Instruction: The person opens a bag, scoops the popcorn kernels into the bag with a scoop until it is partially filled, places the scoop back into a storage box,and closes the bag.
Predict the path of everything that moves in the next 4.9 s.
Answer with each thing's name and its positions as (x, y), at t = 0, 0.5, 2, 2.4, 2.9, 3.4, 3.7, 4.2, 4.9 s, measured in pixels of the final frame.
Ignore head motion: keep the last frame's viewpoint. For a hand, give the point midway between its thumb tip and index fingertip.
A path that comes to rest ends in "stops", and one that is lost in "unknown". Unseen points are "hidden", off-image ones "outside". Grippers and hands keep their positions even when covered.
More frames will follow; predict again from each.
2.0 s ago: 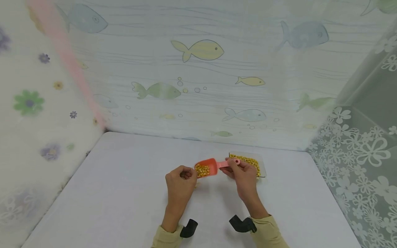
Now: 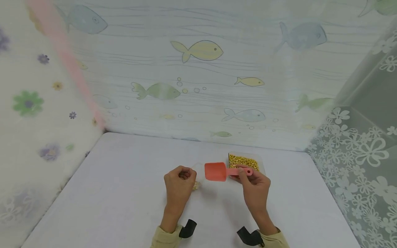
pink plastic scoop: (220, 172) (242, 177) (258, 169) (257, 168) (257, 168) (256, 167) stops
right hand: (236, 167) (260, 174) (271, 165) (271, 165) (272, 165) (270, 164) (270, 165) (270, 165) (273, 164)

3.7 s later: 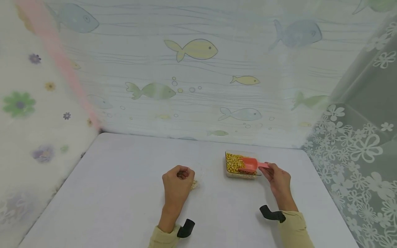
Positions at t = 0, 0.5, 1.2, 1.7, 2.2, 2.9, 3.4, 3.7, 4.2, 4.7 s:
pink plastic scoop: (252, 165) (252, 163) (254, 163) (253, 162) (246, 164) (222, 167) (210, 166) (208, 167) (206, 169) (204, 170)
right hand: (266, 163) (267, 163) (270, 163) (267, 161) (261, 162) (238, 160) (226, 158) (223, 158) (221, 159) (214, 160)

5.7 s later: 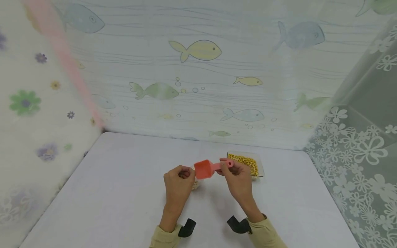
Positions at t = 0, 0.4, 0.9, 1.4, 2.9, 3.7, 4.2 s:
pink plastic scoop: (208, 169) (223, 165) (253, 165) (262, 168) (256, 168) stops
right hand: (218, 162) (241, 159) (271, 163) (280, 166) (271, 164) stops

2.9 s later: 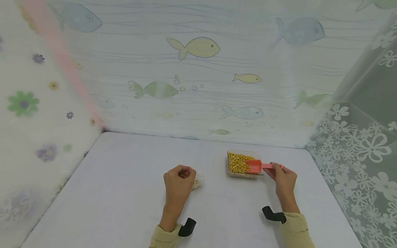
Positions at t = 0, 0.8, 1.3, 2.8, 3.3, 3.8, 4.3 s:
pink plastic scoop: (257, 167) (256, 166) (256, 165) (244, 165) (234, 167) (223, 167) (215, 168)
right hand: (272, 162) (271, 164) (272, 163) (259, 163) (250, 163) (238, 162) (231, 162)

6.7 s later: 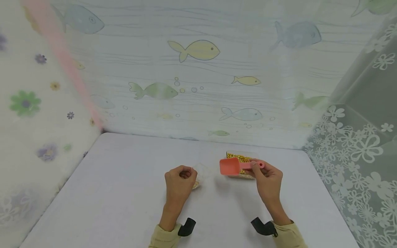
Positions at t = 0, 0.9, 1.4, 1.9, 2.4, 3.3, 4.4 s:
pink plastic scoop: (234, 167) (257, 162) (259, 160) (255, 161) (255, 164) (252, 165) (251, 165)
right hand: (249, 161) (270, 158) (268, 155) (265, 155) (268, 159) (265, 161) (266, 162)

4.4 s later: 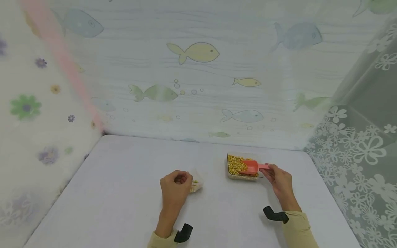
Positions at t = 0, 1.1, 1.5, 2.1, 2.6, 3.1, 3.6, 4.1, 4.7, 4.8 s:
pink plastic scoop: (252, 167) (251, 165) (252, 164) (248, 165) (233, 170) (220, 173) (214, 171) (208, 171) stops
right hand: (267, 163) (266, 163) (266, 163) (262, 163) (249, 166) (235, 167) (229, 164) (224, 164) (221, 164) (220, 164)

